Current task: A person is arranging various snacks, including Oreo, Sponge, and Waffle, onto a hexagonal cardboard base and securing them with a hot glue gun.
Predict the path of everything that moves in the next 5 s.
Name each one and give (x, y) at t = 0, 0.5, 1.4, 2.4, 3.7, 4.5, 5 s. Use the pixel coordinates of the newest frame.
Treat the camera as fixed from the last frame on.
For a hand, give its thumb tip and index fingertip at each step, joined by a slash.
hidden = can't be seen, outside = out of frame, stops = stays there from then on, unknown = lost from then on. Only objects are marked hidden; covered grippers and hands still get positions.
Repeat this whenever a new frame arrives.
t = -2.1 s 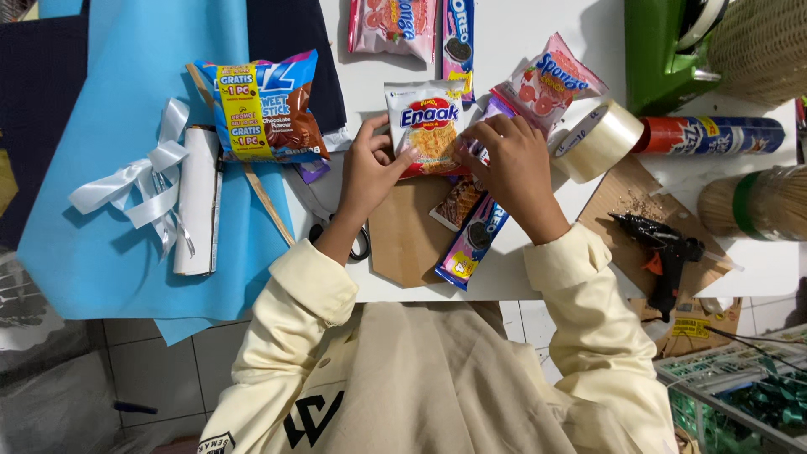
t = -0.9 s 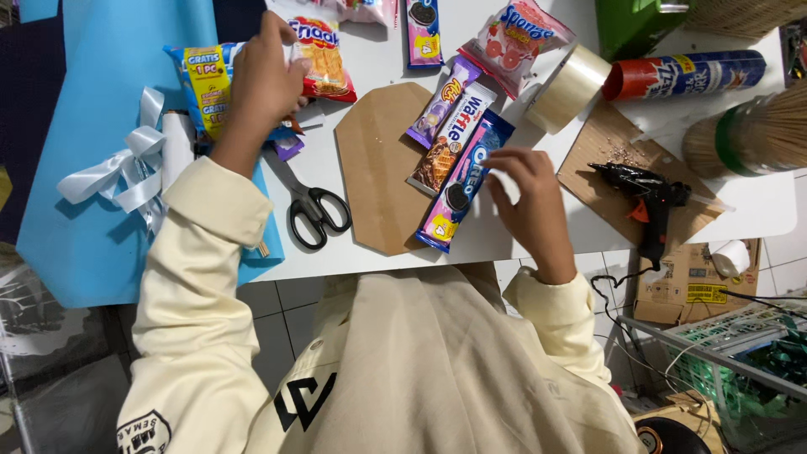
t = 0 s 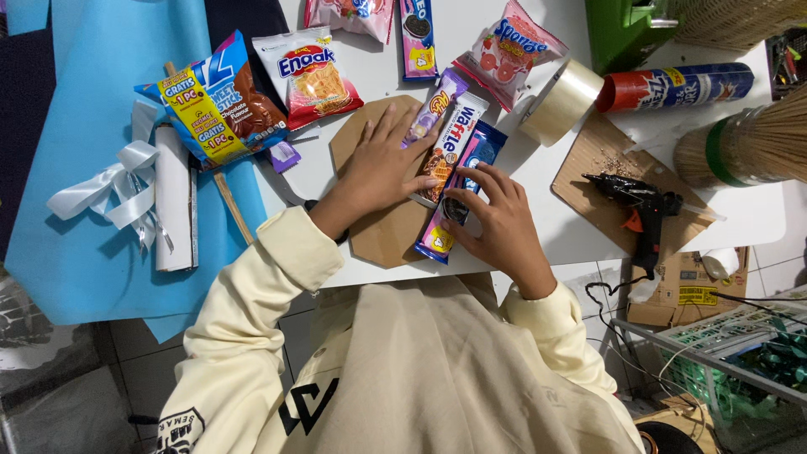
white Waffle bar: (451, 146) (451, 146) (433, 117) (404, 87) (483, 98) (480, 92) (480, 92)
small purple snack bar: (435, 108) (431, 113) (397, 122) (305, 15) hidden (419, 49) (419, 49)
blue and pink Oreo pack: (417, 20) (417, 20) (417, 20) outside (593, 16) (407, 136) (478, 158)
pink Sponge snack bag: (349, 13) (349, 13) (349, 13) (349, 13) (470, 3) (486, 6) (486, 6)
left hand: (440, 180)/(435, 133) (448, 184)/(431, 140) (410, 179)/(393, 164) (342, 74)/(321, 35) (503, 63)/(512, 9) (398, 111)/(389, 90) (395, 158)/(377, 110)
right hand: (450, 222)/(446, 193) (472, 200)/(465, 177) (437, 142)/(455, 113) (400, 36)/(426, 12) (601, 96)/(634, 53) (443, 207)/(474, 172) (519, 221)/(550, 214)

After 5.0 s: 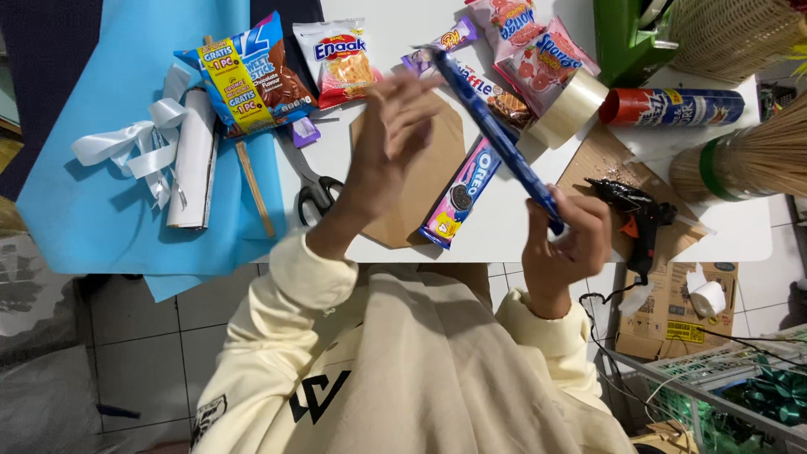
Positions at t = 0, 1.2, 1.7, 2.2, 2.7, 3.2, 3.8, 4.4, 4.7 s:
blue and pink Oreo pack: (497, 136) (474, 189) (471, 131) (526, 112) (529, 101) (537, 107) (537, 103) (537, 113) (526, 98)
black hot glue gun: (637, 212) (637, 212) (640, 218) (649, 215) (712, 241) (630, 222) (619, 227) (624, 223) (634, 238)
left hand: (424, 121)/(410, 81) (456, 218)/(462, 178) (467, 146)/(456, 119) (510, 116)/(509, 110) (499, 104)/(510, 94) (512, 120)/(522, 113) (511, 115)/(521, 107) (514, 129)/(525, 119) (494, 112)/(507, 103)
right hand: (530, 197)/(560, 192) (510, 254)/(508, 258) (644, 248)/(661, 253) (662, 245)/(685, 246) (654, 266)/(667, 232) (612, 230)/(615, 224) (609, 246)/(615, 250) (615, 237)/(620, 225) (620, 257)/(623, 253)

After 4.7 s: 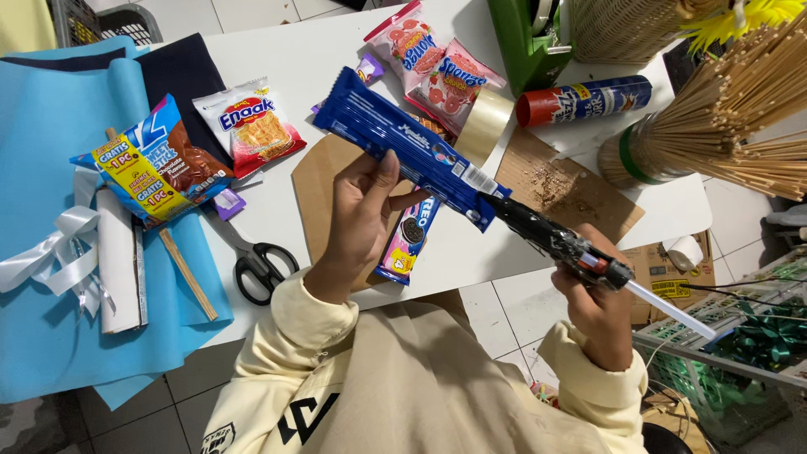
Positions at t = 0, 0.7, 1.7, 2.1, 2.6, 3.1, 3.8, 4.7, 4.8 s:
blue and pink Oreo pack: (411, 149) (404, 147) (412, 161) (410, 163) (410, 164) (415, 157) (423, 167) (277, 196) (243, 213)
black hot glue gun: (565, 246) (566, 255) (562, 257) (559, 247) (568, 260) (555, 267) (558, 247) (579, 206) (574, 206)
left hand: (393, 161)/(407, 145) (384, 161)/(399, 145) (398, 175)/(413, 163) (392, 177)/(407, 170) (391, 178)/(405, 165) (393, 174)/(407, 157) (404, 179)/(417, 170) (246, 220)/(257, 167) (221, 243)/(229, 183)
right hand: (554, 269)/(557, 264) (562, 277)/(564, 271) (555, 275)/(553, 254) (553, 268)/(554, 254) (558, 279)/(558, 262) (548, 281)/(548, 268) (553, 266)/(552, 247) (573, 234)/(572, 242) (570, 231)/(574, 248)

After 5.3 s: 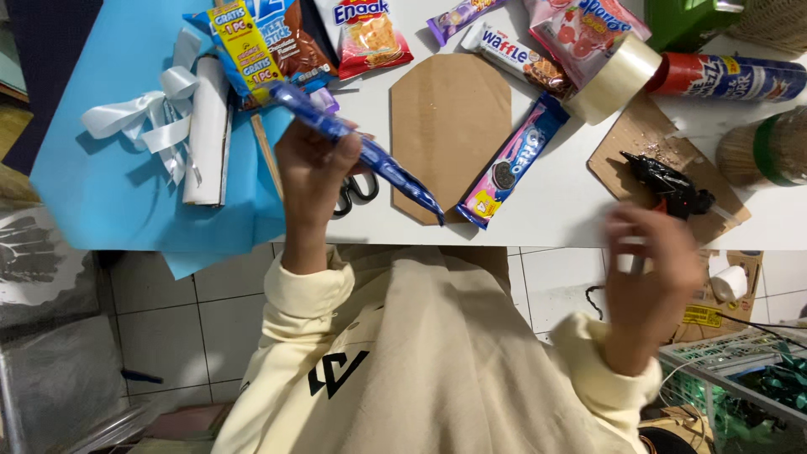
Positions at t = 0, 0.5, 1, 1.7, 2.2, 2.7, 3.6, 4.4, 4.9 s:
blue and pink Oreo pack: (358, 149) (368, 134) (372, 142) (383, 147) (385, 147) stops
left hand: (357, 138)/(350, 126) (358, 108)/(350, 111) (342, 109)/(339, 145) (363, 115)/(350, 143) (367, 114)/(355, 139) (369, 117)/(358, 140) (391, 152)/(368, 136) (426, 202)/(415, 164) (428, 200)/(418, 163)
right hand: (614, 224)/(619, 213) (448, 207)/(443, 200) (445, 196)/(442, 192) (447, 198)/(447, 198) (447, 200)/(446, 199) (448, 202)/(450, 201) (446, 206)/(451, 202) (468, 195)/(470, 165) (468, 198)/(489, 160)

